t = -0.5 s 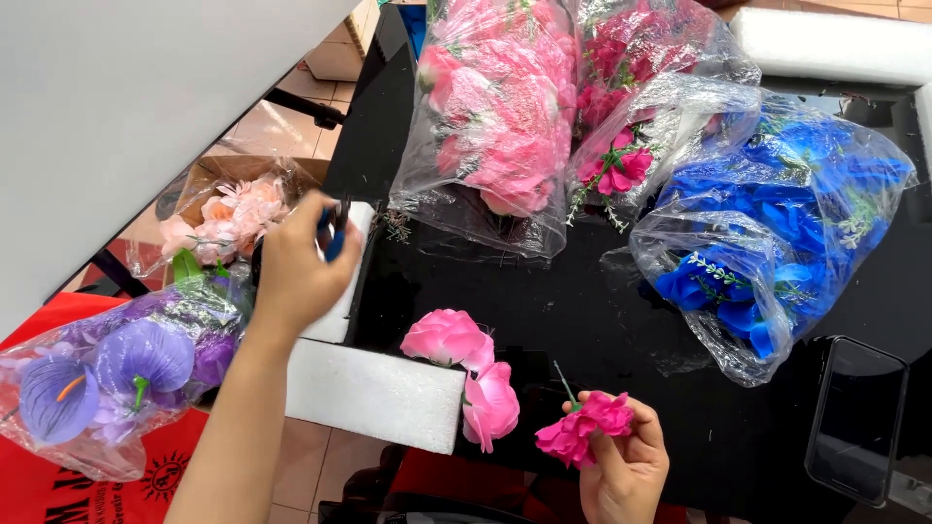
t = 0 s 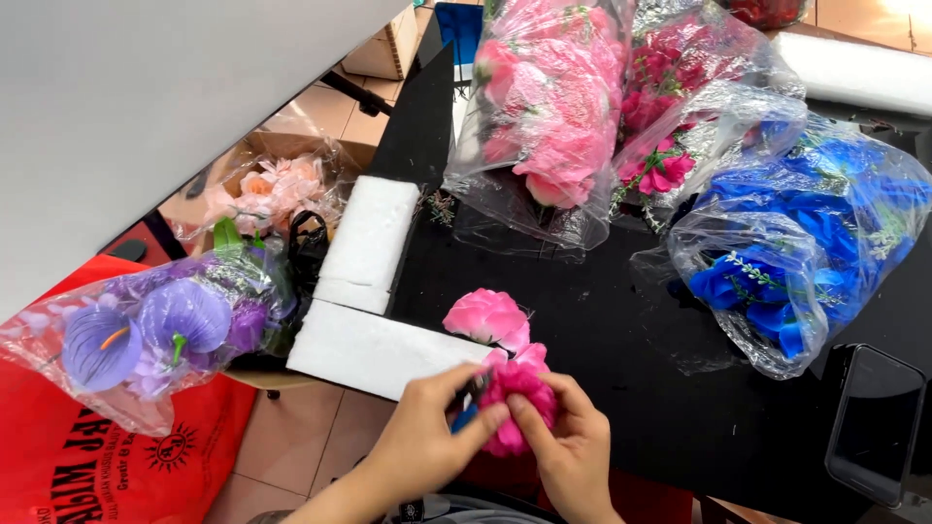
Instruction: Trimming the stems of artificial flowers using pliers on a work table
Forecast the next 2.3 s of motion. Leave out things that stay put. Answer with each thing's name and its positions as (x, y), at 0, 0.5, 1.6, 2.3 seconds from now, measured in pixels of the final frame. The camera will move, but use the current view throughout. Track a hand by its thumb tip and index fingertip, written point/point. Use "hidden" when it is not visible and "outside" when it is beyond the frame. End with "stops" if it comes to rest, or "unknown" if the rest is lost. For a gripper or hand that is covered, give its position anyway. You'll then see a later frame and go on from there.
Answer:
blue-handled pliers: (467, 409) (438, 340) (441, 342) (458, 353)
magenta artificial flower: (515, 402) (485, 350) (488, 355) (503, 367)
left hand: (508, 408)/(504, 391) (477, 350)/(479, 344) (474, 346)/(477, 336) (479, 353)/(469, 358)
right hand: (514, 403)/(520, 379) (499, 354)/(499, 323) (532, 354)/(526, 354) (529, 385)/(526, 351)

